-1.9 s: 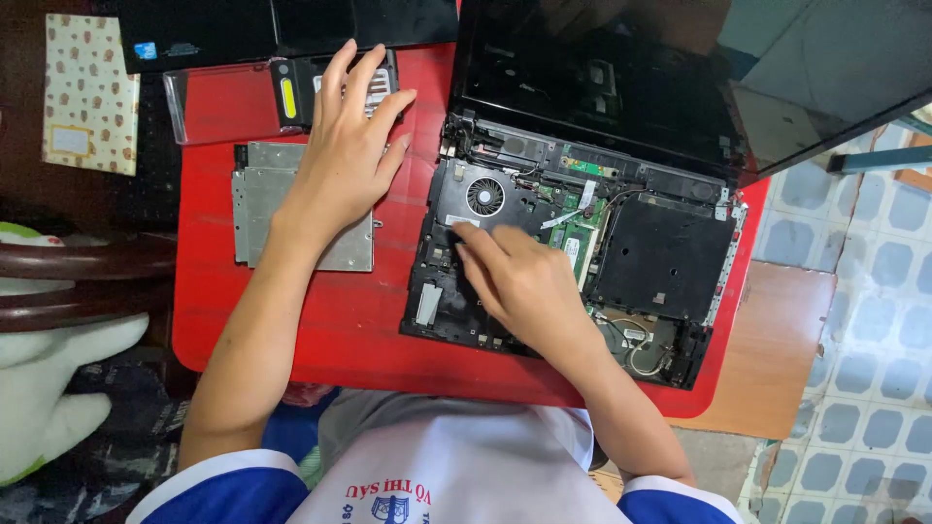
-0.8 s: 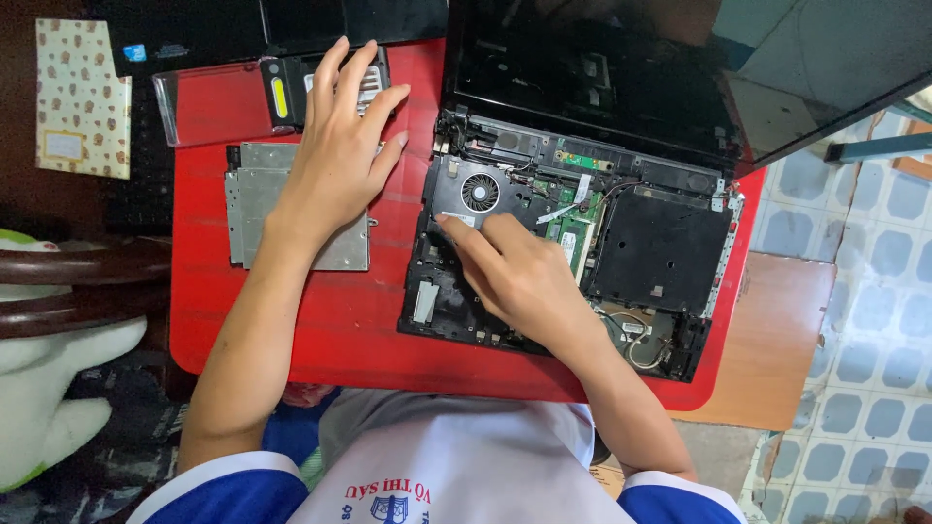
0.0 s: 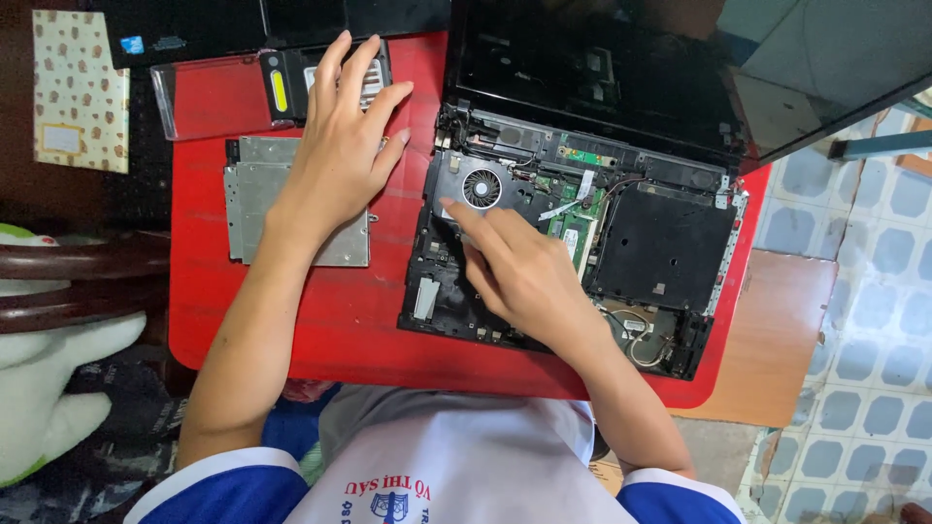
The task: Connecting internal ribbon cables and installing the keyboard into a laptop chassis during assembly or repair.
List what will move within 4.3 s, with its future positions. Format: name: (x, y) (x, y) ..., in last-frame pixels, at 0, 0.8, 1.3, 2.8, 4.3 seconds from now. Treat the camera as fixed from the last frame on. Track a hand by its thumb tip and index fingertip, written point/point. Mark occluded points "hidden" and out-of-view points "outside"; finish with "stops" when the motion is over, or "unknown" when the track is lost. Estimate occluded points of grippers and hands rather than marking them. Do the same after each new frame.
left hand: (404, 126)/(405, 91) (405, 129)/(410, 93) (404, 129)/(409, 93) (405, 127)/(410, 94) (415, 132)/(421, 103)
right hand: (473, 246)/(451, 204) (468, 237)/(443, 204) (438, 241)/(440, 223) (465, 238)/(437, 212) (464, 243)/(411, 212)

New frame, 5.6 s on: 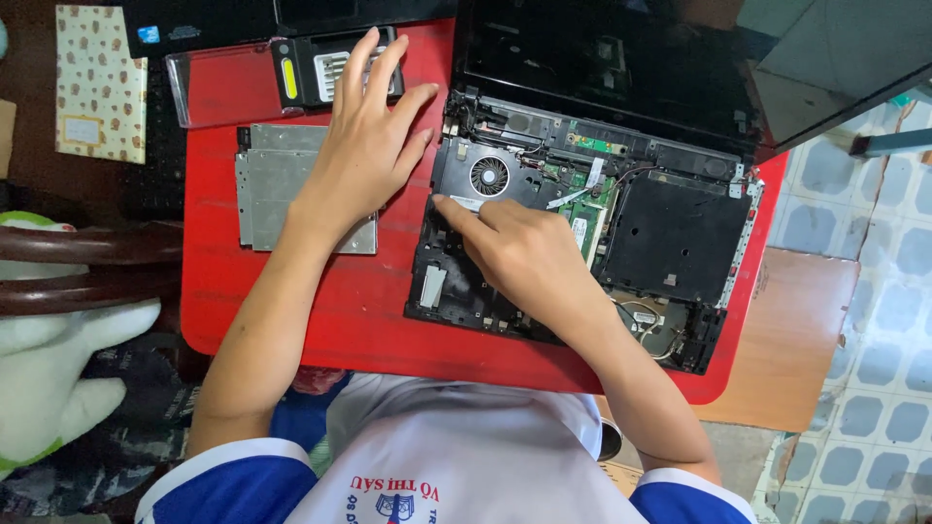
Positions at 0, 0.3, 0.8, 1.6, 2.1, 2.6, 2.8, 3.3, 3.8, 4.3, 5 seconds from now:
left hand: (426, 125)/(430, 91) (422, 121)/(426, 89) (408, 111)/(409, 79) (408, 108)/(409, 80) (411, 108)/(415, 82) (412, 112)/(417, 84) (414, 115)/(419, 87) (415, 115)/(418, 88) (416, 112)/(417, 86) (416, 112)/(420, 80) (417, 116)/(419, 88)
right hand: (472, 227)/(445, 203) (481, 235)/(434, 187) (473, 225)/(445, 191) (479, 234)/(453, 202) (459, 247)/(452, 211) (454, 248)/(455, 217) (443, 250)/(464, 236) (469, 250)/(430, 222) (476, 260)/(423, 229) (476, 251)/(460, 240) (456, 251)/(487, 261)

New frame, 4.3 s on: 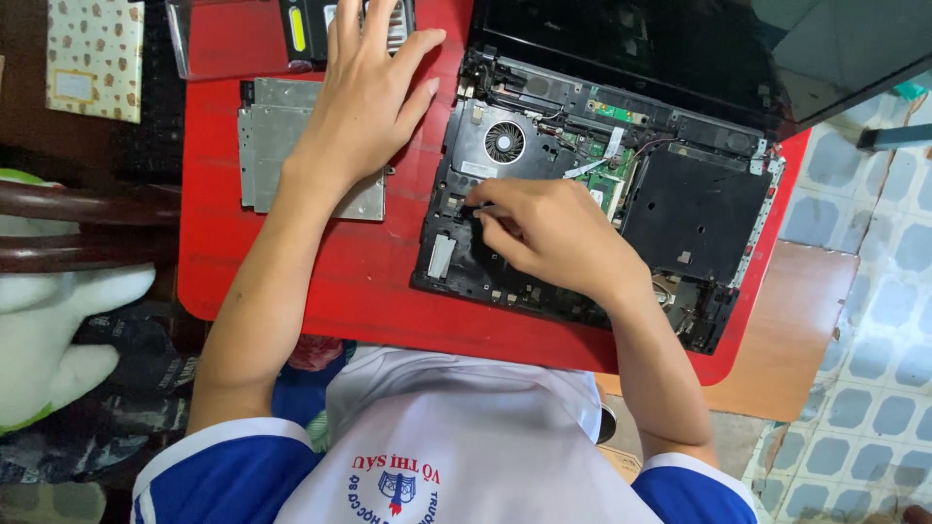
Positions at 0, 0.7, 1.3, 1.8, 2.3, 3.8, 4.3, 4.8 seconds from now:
right hand: (489, 219)/(472, 208) (468, 218)/(500, 229) (488, 221)/(430, 182) (489, 229)/(423, 184) (483, 221)/(440, 191) (480, 217)/(445, 192) (490, 223)/(445, 185) (482, 226)/(428, 188)

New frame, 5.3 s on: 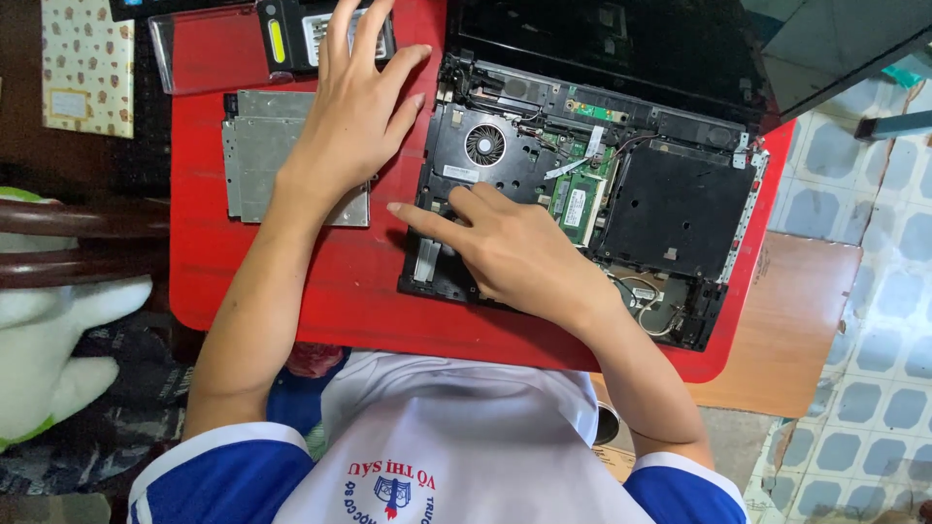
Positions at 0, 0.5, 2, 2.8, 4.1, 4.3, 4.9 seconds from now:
right hand: (485, 247)/(398, 204) (474, 229)/(417, 198) (454, 219)/(434, 193) (475, 238)/(401, 193) (475, 239)/(406, 191) (437, 219)/(451, 211) (445, 222)/(440, 194)

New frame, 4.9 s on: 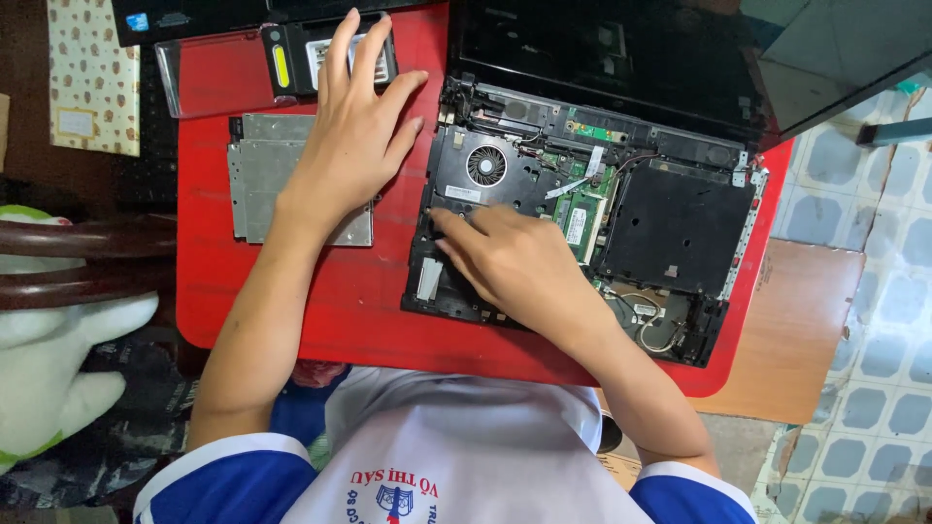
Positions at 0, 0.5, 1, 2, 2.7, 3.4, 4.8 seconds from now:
right hand: (447, 243)/(441, 216) (475, 250)/(417, 208) (438, 249)/(444, 226) (458, 229)/(461, 217) (451, 239)/(473, 234) (455, 246)/(476, 249) (445, 243)/(453, 211)

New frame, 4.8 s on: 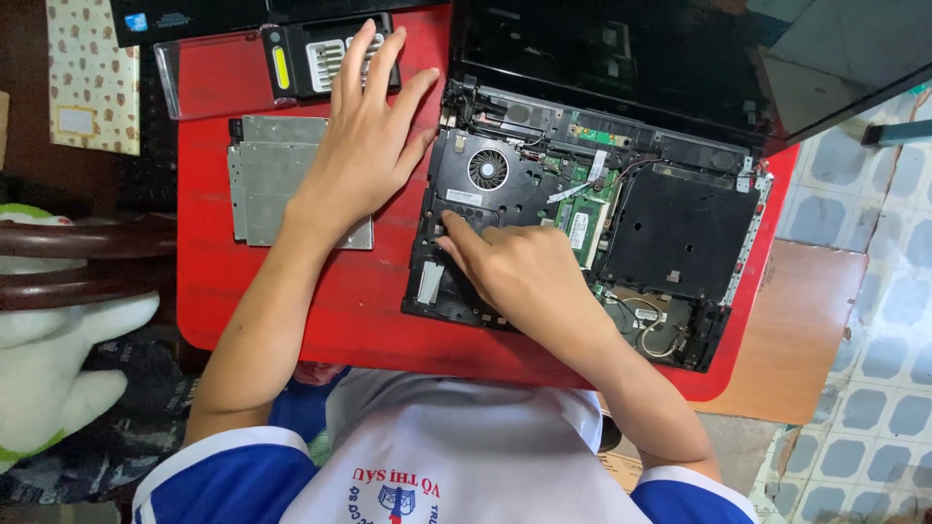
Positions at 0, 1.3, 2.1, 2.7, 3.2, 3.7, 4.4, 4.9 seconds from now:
right hand: (445, 248)/(454, 216) (482, 239)/(457, 229) (482, 245)/(447, 230) (469, 239)/(446, 222) (498, 230)/(491, 224) (510, 235)/(500, 225) (510, 238)/(499, 227) (505, 247)/(486, 224)

